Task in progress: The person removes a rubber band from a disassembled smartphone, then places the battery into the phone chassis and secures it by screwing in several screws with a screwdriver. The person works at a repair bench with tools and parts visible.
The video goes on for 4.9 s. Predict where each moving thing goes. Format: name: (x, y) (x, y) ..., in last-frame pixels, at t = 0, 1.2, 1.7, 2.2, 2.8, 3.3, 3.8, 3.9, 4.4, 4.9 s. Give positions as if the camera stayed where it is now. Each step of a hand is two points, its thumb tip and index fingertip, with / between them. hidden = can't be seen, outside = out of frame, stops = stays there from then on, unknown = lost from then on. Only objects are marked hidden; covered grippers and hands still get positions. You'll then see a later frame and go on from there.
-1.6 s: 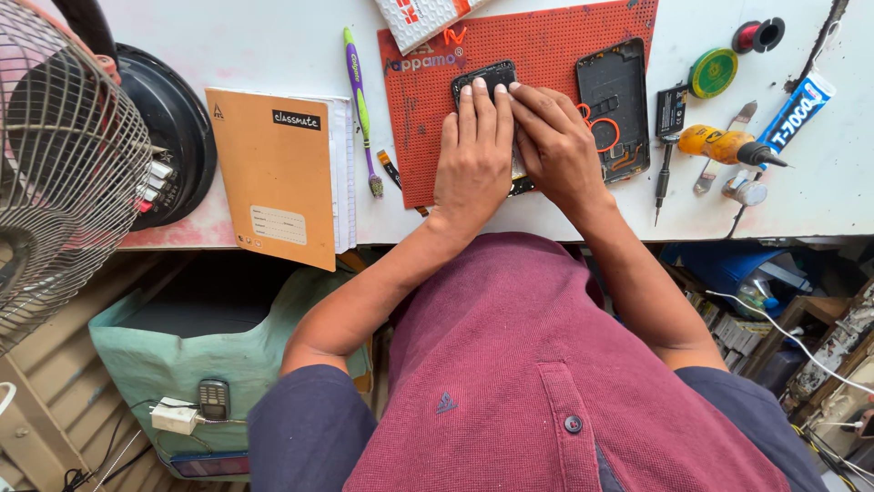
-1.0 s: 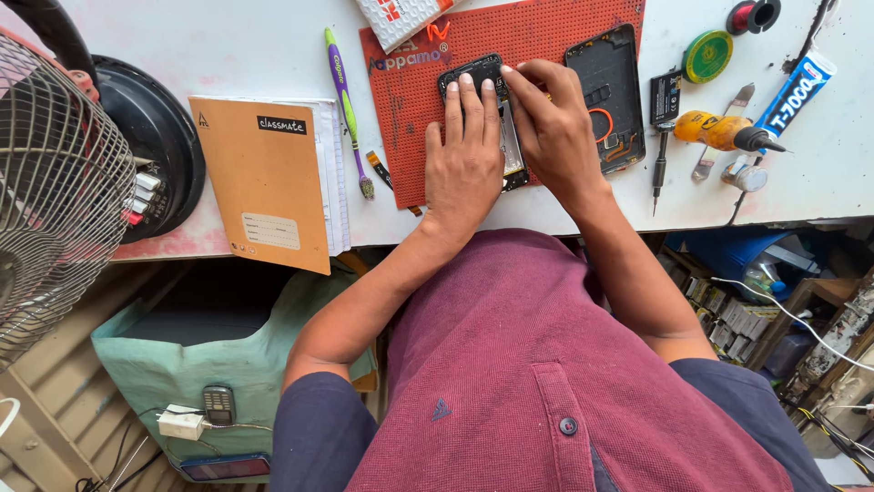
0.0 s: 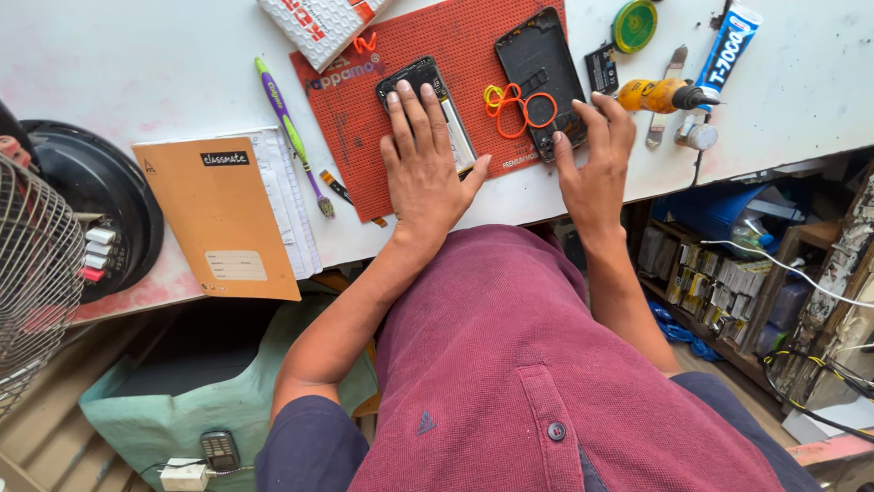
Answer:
black precision screwdriver with silver cap: hidden (568, 71) (507, 48) (510, 39) (442, 49) (464, 27) (447, 32) (450, 30) (453, 29) (468, 24)
left hand: (488, 155)/(423, 88) (480, 161)/(421, 91) (486, 160)/(426, 90) (489, 158)/(432, 89) (498, 150)/(438, 79) stops
right hand: (559, 136)/(574, 106) (554, 75)/(560, 67) (500, 45)/(505, 35) (502, 43)/(509, 35) (446, 64)/(447, 53) (475, 25)/outside (446, 49)/(486, 13) (446, 44)/(485, 7) (446, 40)/(486, 2) (473, 18)/outside

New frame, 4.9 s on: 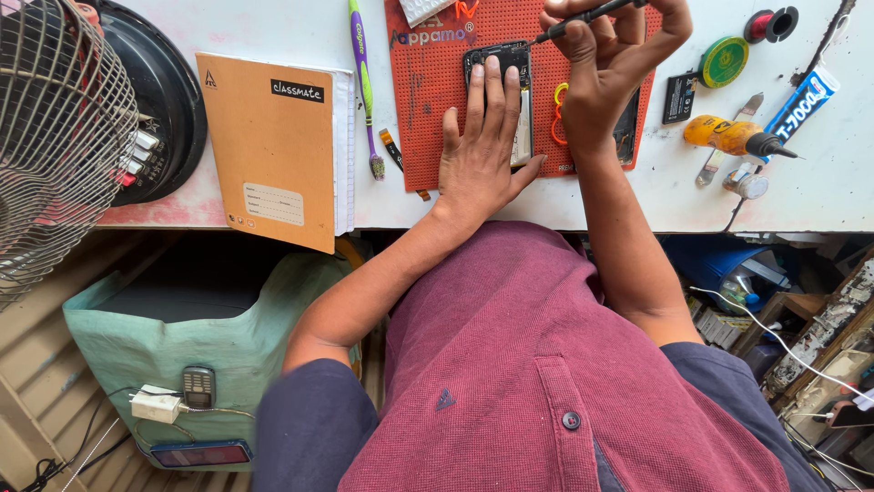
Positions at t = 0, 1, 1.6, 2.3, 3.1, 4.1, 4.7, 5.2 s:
black precision screwdriver with silver cap: (584, 18) (576, 19) (574, 26) (549, 53) (557, 47) (708, 27) (604, 54) (549, 40)
right hand: (574, 13)/outside (579, 4)/outside (554, 30)/(613, 11) (537, 65)/(579, 58) (535, 53)/(587, 45) (658, 33)/(683, 12) (606, 56)/(609, 36) (538, 47)/(550, 33)

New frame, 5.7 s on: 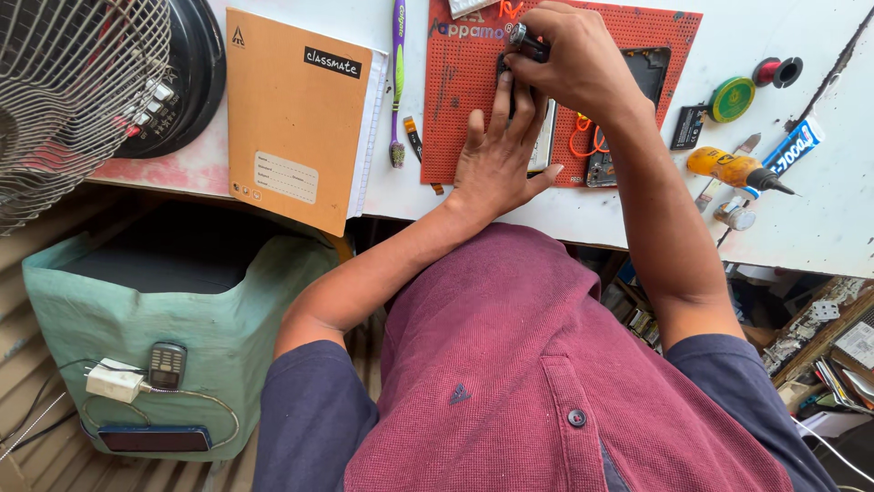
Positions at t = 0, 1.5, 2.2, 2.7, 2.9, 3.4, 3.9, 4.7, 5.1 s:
black precision screwdriver with silver cap: (530, 46) (557, 42) (540, 58) (545, 54) (539, 57) (533, 58) (632, 34) (623, 86) (625, 83)
left hand: (562, 159)/(541, 75) (563, 159)/(543, 76) (560, 157)/(537, 77) (560, 156)/(540, 75) (559, 157)/(538, 76) (559, 155)/(531, 74) (558, 158)/(541, 72) (537, 187)/(516, 103) (536, 186)/(518, 103)
right hand: (513, 60)/(533, 47) (549, 57)/(591, 37) (533, 62)/(576, 58) (535, 59)/(582, 52) (535, 57)/(578, 51) (531, 53)/(568, 54) (637, 35)/(687, 25) (622, 87)/(620, 64) (617, 82)/(616, 60)

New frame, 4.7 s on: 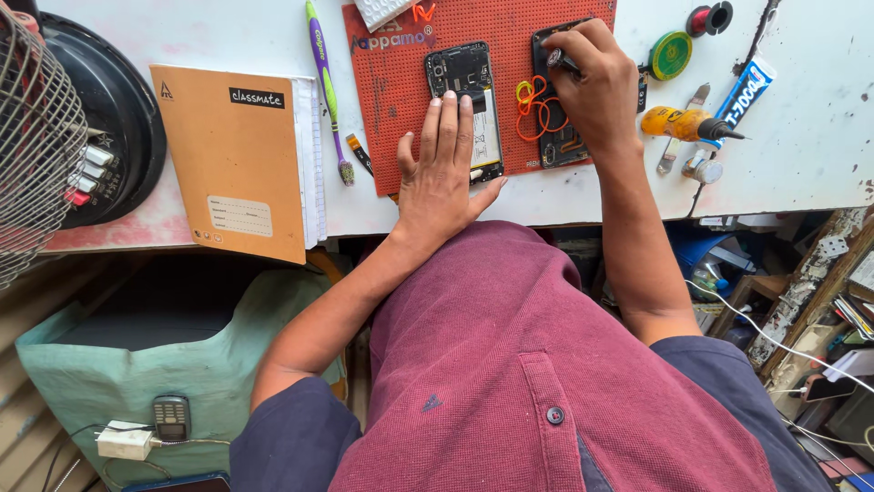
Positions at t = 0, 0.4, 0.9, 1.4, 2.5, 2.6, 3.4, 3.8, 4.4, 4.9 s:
black precision screwdriver with silver cap: (565, 64) (567, 61) (570, 50) (582, 47) (461, 100) (467, 94) (498, 79) (514, 73) (628, 91) (619, 38)
left hand: (502, 180)/(462, 101) (502, 179)/(464, 101) (504, 178)/(466, 102) (507, 181)/(465, 104) (509, 174)/(472, 106) (509, 174)/(473, 105) (477, 164)/(448, 108) (470, 153)/(444, 107) (571, 92)/(567, 70) (513, 73)/(511, 57)
right hand: (566, 65)/(557, 43) (560, 61)/(553, 40) (565, 52)/(561, 31) (570, 46)/(570, 31) (472, 94)/(456, 79) (470, 88)/(456, 77) (498, 79)/(542, 64) (543, 71)/(591, 54) (658, 77)/(710, 81) (623, 47)/(671, 40)

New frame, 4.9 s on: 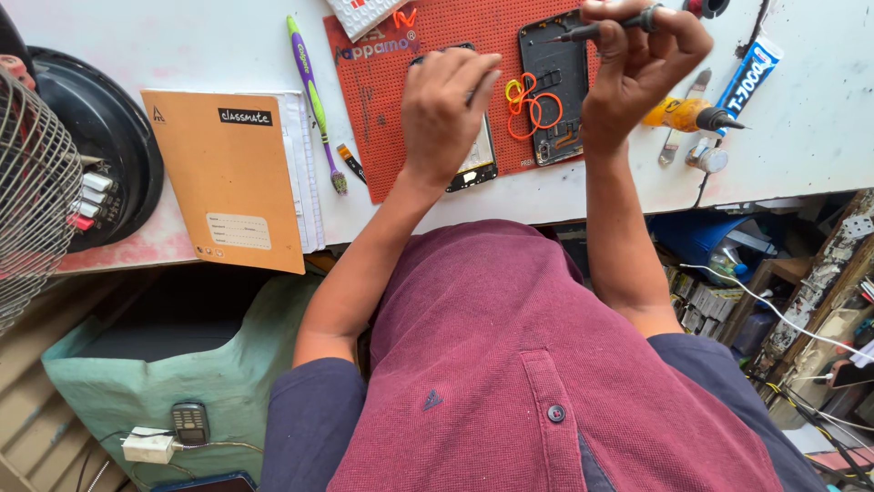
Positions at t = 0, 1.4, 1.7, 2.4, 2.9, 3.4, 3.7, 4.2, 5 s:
black precision screwdriver with silver cap: (609, 27) (525, 73) (469, 83) (467, 91) (459, 99) (461, 97) (452, 99) (453, 91) (632, 40)
left hand: (502, 69)/(499, 53) (470, 93)/(463, 88) (431, 102)/(421, 88) (447, 140)/(436, 129) (448, 142)/(438, 128) (447, 142)/(437, 128) (449, 141)/(437, 129) (445, 145)/(436, 135) (452, 159)/(447, 158)
right hand: (614, 36)/(663, 26) (529, 72)/(581, 49) (476, 92)/(508, 74) (469, 98)/(493, 85) (453, 107)/(486, 93) (453, 102)/(488, 91) (446, 108)/(480, 97) (452, 99)/(483, 90) (644, 34)/(686, 37)

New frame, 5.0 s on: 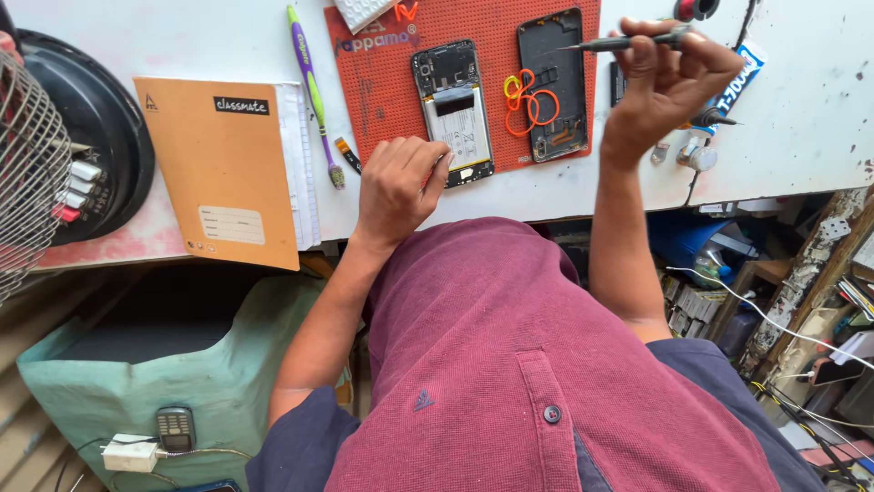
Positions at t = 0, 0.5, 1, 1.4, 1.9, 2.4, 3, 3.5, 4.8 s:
black precision screwdriver with silver cap: (625, 42) (584, 28) (586, 81) (585, 85) (580, 91) (569, 95) (564, 98) (532, 93) (513, 83)
left hand: (449, 157)/(443, 156) (446, 161)/(441, 160) (499, 113)/(491, 93) (498, 106)/(488, 100) (502, 109)/(496, 101) (497, 108)/(490, 101) (495, 106)/(488, 102) (479, 109)/(471, 85) (463, 135)/(451, 105)
right hand: (638, 36)/(677, 40) (609, 37)/(650, 42) (614, 75)/(660, 67) (615, 85)/(660, 78) (610, 83)/(655, 79) (590, 89)/(641, 90) (582, 96)/(636, 96) (551, 93)/(599, 82) (517, 90)/(556, 84)

